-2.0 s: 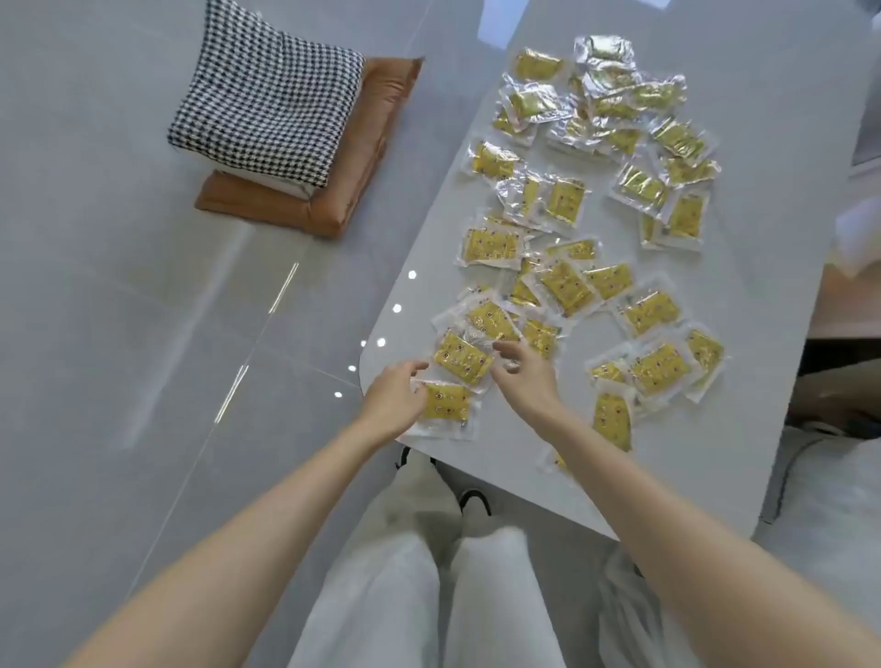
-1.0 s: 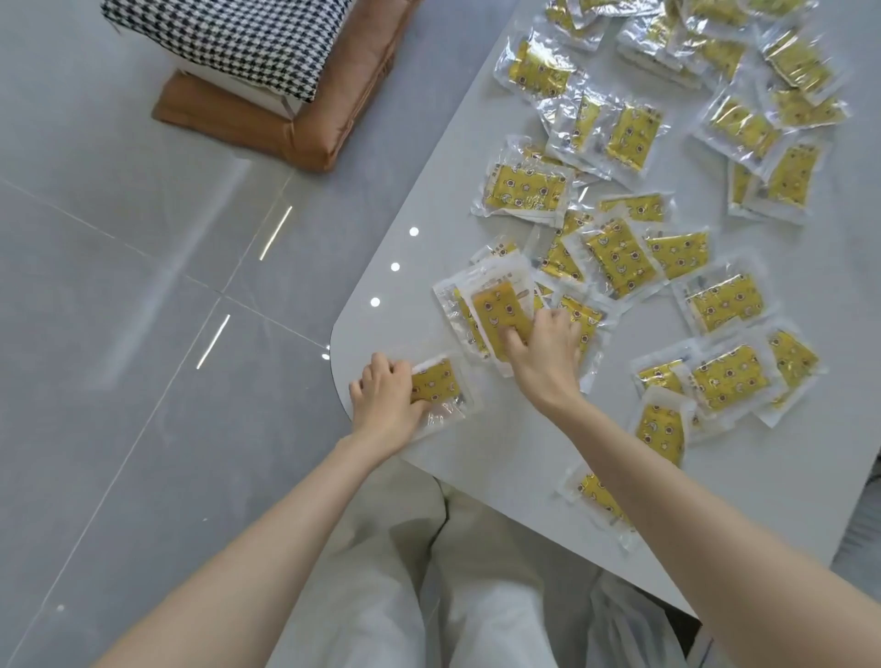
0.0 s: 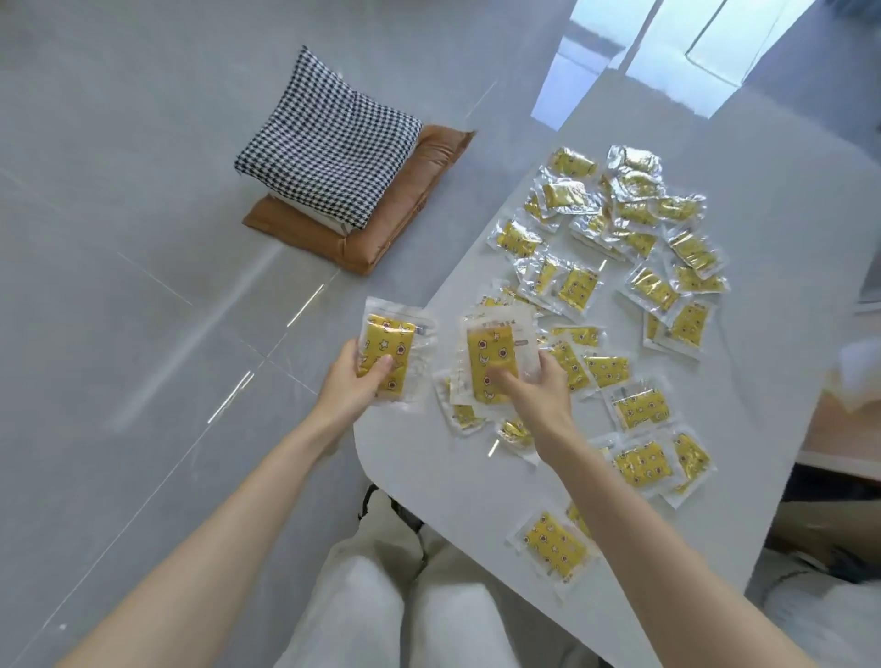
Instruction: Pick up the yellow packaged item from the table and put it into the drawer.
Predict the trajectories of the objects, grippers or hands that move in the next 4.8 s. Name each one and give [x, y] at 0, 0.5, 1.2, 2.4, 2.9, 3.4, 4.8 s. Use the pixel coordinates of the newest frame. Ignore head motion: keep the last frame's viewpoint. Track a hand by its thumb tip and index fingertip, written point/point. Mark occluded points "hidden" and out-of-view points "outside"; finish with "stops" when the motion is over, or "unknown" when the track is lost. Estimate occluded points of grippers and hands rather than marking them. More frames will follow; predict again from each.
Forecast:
white drawer with wood-grain bottom: hidden hidden [503, 266] [503, 266] [503, 266] [502, 263] [476, 209]
yellow packet in clear wrapper: [388, 355] [234, 306] outside outside [441, 16] [456, 107] [427, 84]
yellow packet in clear wrapper: [493, 361] [387, 304] [18, 103] outside [453, 41] [470, 127] [429, 105]
yellow packet in clear wrapper: [465, 365] [321, 305] outside outside [445, 27] [461, 114] [424, 91]
left hand: [388, 354]/[385, 346] [233, 296]/[235, 293] outside outside [443, 18]/[450, 34] [462, 111]/[464, 120] [420, 92]/[434, 91]
right hand: [489, 369]/[503, 356] [371, 302]/[391, 310] [24, 98]/[31, 75] outside [457, 148]/[477, 161] [466, 213]/[500, 223] [443, 138]/[435, 128]

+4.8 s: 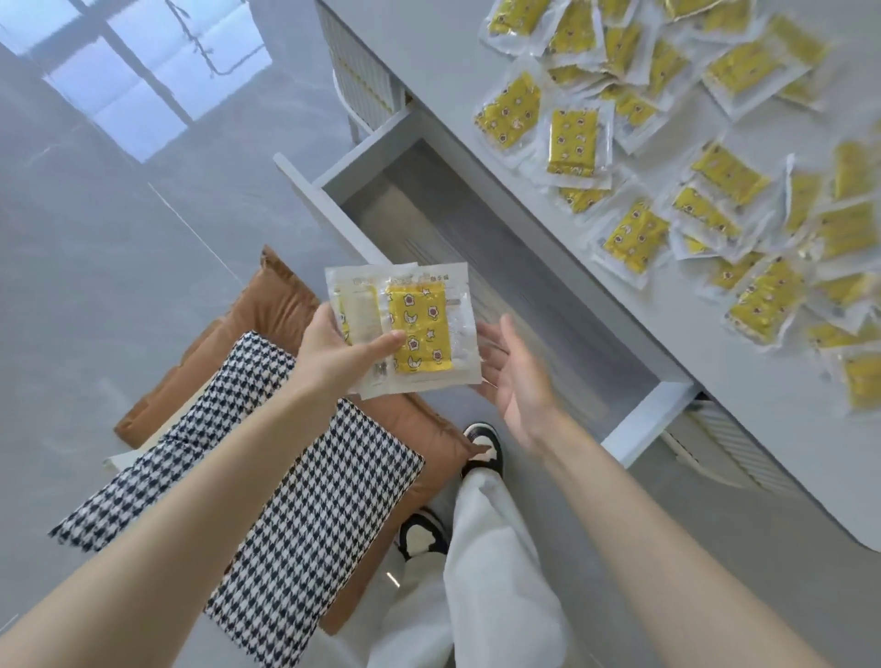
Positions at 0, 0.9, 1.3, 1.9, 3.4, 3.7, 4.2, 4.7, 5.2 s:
yellow packet in clear wrapper: [354, 317] [532, 332] [534, 319] [534, 323] [530, 311] [530, 311] [534, 309] [549, 299] [550, 297]
yellow packet in clear wrapper: [418, 326] [591, 380] [599, 380] [601, 359] [627, 376] [624, 378] [631, 378] [624, 381] [624, 381]
yellow packet in clear wrapper: [383, 328] [560, 362] [567, 367] [567, 354] [583, 348] [586, 349] [578, 354] stops
left hand: [410, 340]/[375, 308] [540, 337]/[529, 311] [552, 363]/[579, 334] [538, 385]/[581, 358] [561, 371]/[611, 341] [576, 372]/[615, 337] [545, 349]/[538, 309] [540, 346]/[555, 299] [546, 333]/[553, 292]
right hand: [494, 317]/[461, 326] [605, 381]/[610, 389] [628, 395]/[620, 397] [579, 408]/[589, 356] [589, 412]/[616, 366] [589, 411]/[616, 366] [587, 401]/[591, 353] [585, 404]/[575, 361] [581, 402]/[574, 361]

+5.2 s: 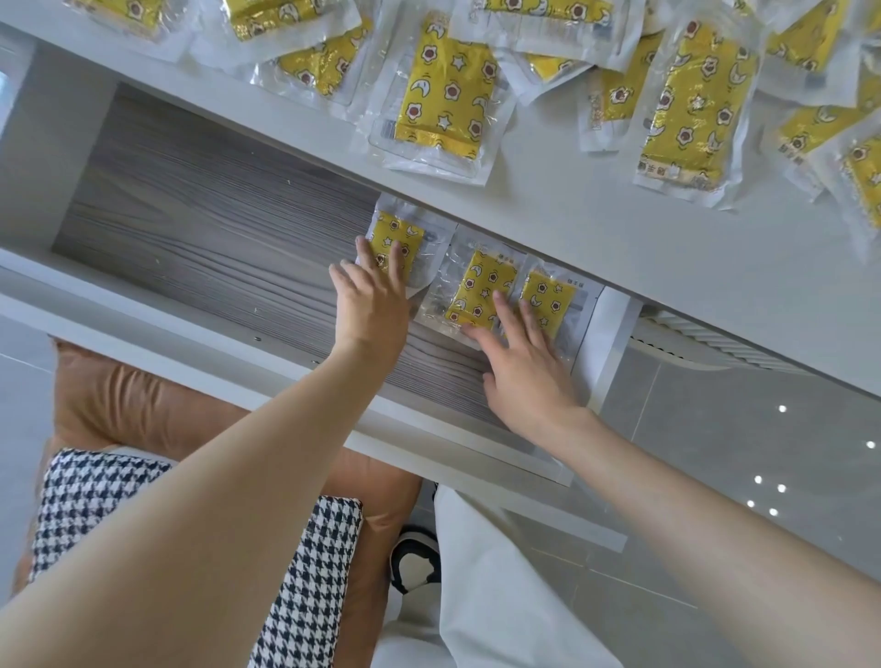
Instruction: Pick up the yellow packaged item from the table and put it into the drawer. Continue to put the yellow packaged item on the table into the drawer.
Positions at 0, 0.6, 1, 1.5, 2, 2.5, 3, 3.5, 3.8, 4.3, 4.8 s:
yellow packet in clear wrapper: [396, 245] [416, 258] [417, 260] [422, 279] [422, 279] [422, 279] [422, 279] [422, 279] [422, 279] hidden hidden
left hand: [414, 296]/[397, 236] [405, 314]/[426, 312] [452, 316]/[438, 287] [385, 366]/[407, 308] unknown
right hand: [495, 367]/[464, 317] [490, 370]/[465, 317] [491, 365]/[470, 316] [566, 407]/[533, 350] unknown

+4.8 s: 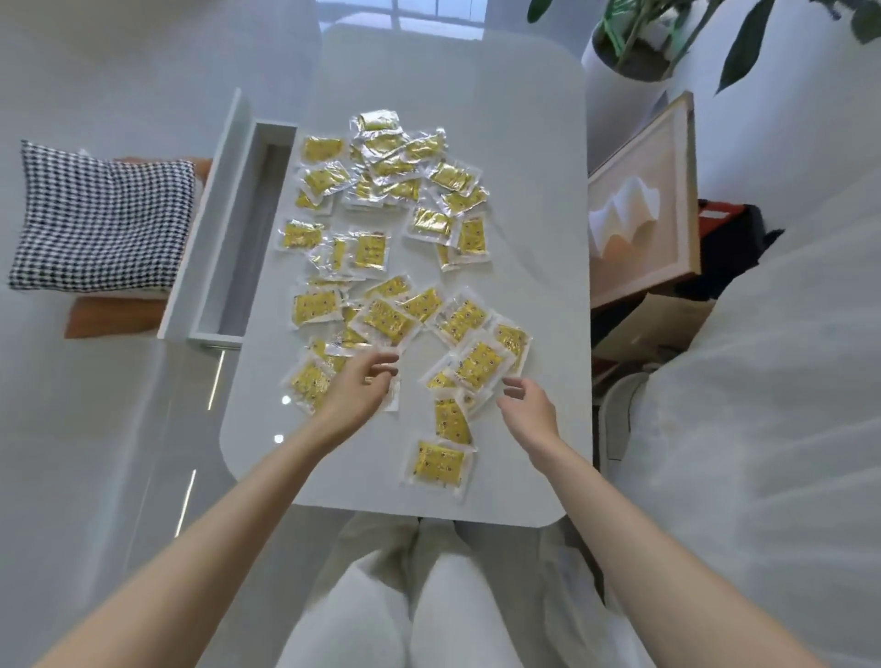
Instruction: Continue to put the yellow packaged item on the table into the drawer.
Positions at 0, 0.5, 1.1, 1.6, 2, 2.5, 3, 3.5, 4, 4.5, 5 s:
yellow packet in clear wrapper: [310, 381] [310, 381] [310, 382] [316, 384] [320, 391] [311, 423] [248, 380] [33, 449] outside outside outside
yellow packet in clear wrapper: [478, 364] [482, 360] [482, 351] [392, 379] [385, 380] [394, 387] [367, 325] [200, 376] outside outside outside
yellow packet in clear wrapper: [372, 383] [372, 383] [372, 383] [372, 383] [372, 383] [363, 398] [311, 346] [97, 420] outside outside outside
left hand: [383, 375]/[400, 359] [365, 380]/[375, 365] [348, 386]/[335, 366] [335, 379]/[280, 390] [334, 385]/[284, 391] [313, 417]/[281, 433] [244, 395]/[227, 393] outside outside outside outside
right hand: [506, 396]/[505, 379] [464, 366]/[495, 354] [473, 362]/[490, 360] [391, 377]/[400, 376] [366, 384]/[408, 368] [372, 391]/[386, 391] [328, 355]/[343, 343] [119, 439]/[121, 413] outside outside outside

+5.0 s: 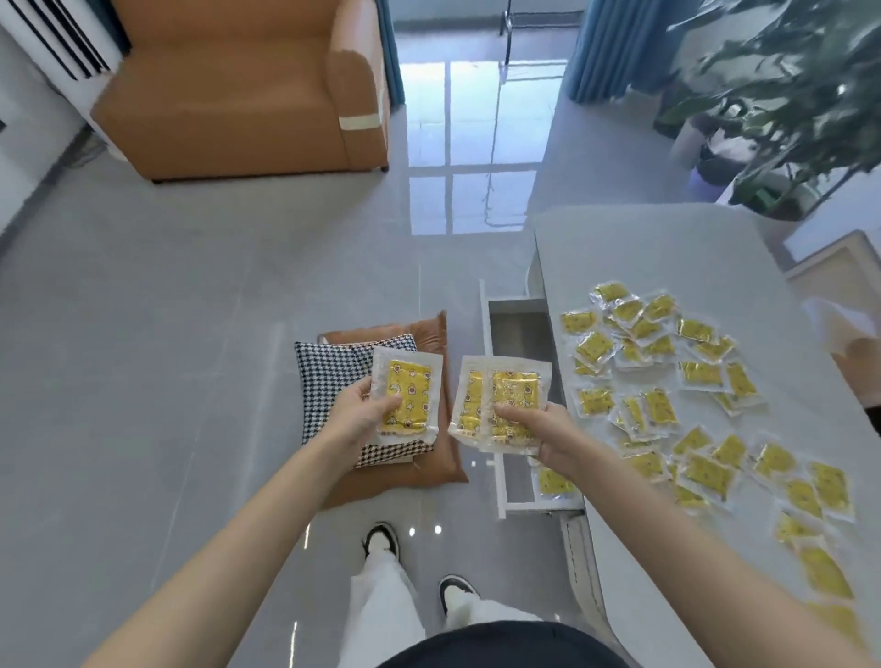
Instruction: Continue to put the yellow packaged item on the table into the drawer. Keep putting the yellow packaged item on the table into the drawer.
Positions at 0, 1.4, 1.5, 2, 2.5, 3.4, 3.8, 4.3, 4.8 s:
yellow packet in clear wrapper: [406, 395] [525, 374] [528, 377] [534, 377] stops
yellow packet in clear wrapper: [516, 405] [539, 438] [539, 436] [547, 417] [549, 425] [548, 454] stops
yellow packet in clear wrapper: [474, 401] [530, 416] [530, 415] [540, 398] stops
left hand: [403, 401]/[399, 387] [525, 364]/[525, 365] [526, 366]/[528, 368] [528, 365]/[534, 365] [537, 363]/[544, 361] [526, 404]/[538, 398] [525, 415]/[536, 411] [546, 394]/[554, 395] [569, 366]/[592, 368]
right hand: [493, 413]/[494, 405] [529, 421]/[533, 435] [530, 415]/[533, 438] [540, 398]/[544, 426] [547, 417]/[548, 437] [543, 446]/[546, 462] [542, 457]/[550, 472] [551, 449]/[556, 443] [593, 463]/[603, 448]

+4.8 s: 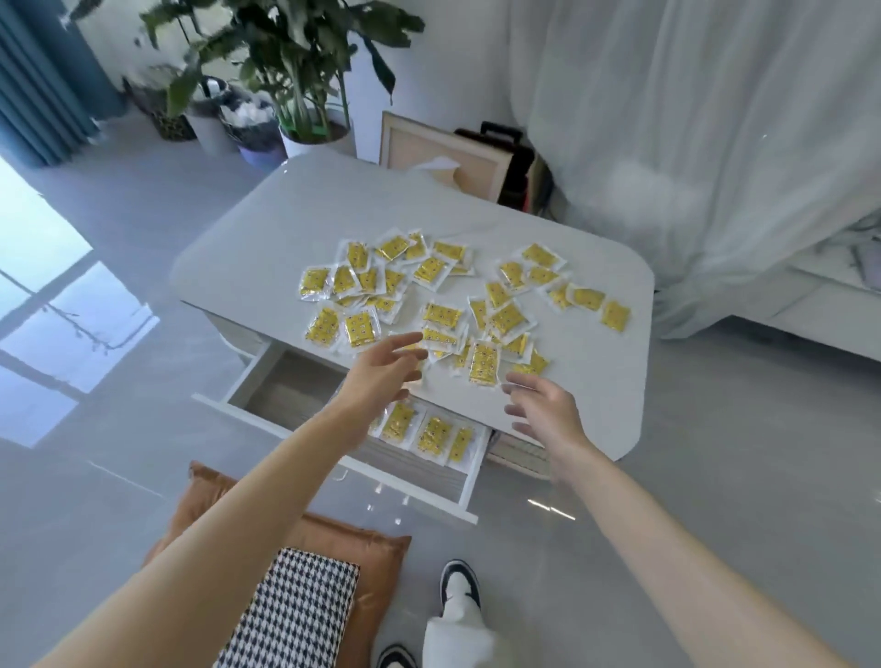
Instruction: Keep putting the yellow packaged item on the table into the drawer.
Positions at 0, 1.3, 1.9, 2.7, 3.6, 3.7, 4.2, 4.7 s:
yellow packet in clear wrapper: [586, 298] [586, 298] [586, 298] [586, 298] [588, 298] [588, 300] [592, 284] [567, 295]
left hand: [411, 356]/[424, 334] outside/[862, 218] [751, 158]/[731, 151] [655, 212]/[634, 217] [613, 310]/[603, 310] [614, 313]/[606, 312] [618, 311]/[607, 314] [631, 308]/[603, 304]
right hand: [518, 394]/[504, 376] outside [842, 167]/[817, 160] [670, 167]/[656, 175] [592, 293]/[569, 283] [591, 296]/[572, 286] [594, 275]/[575, 270] [585, 293]/[553, 270]

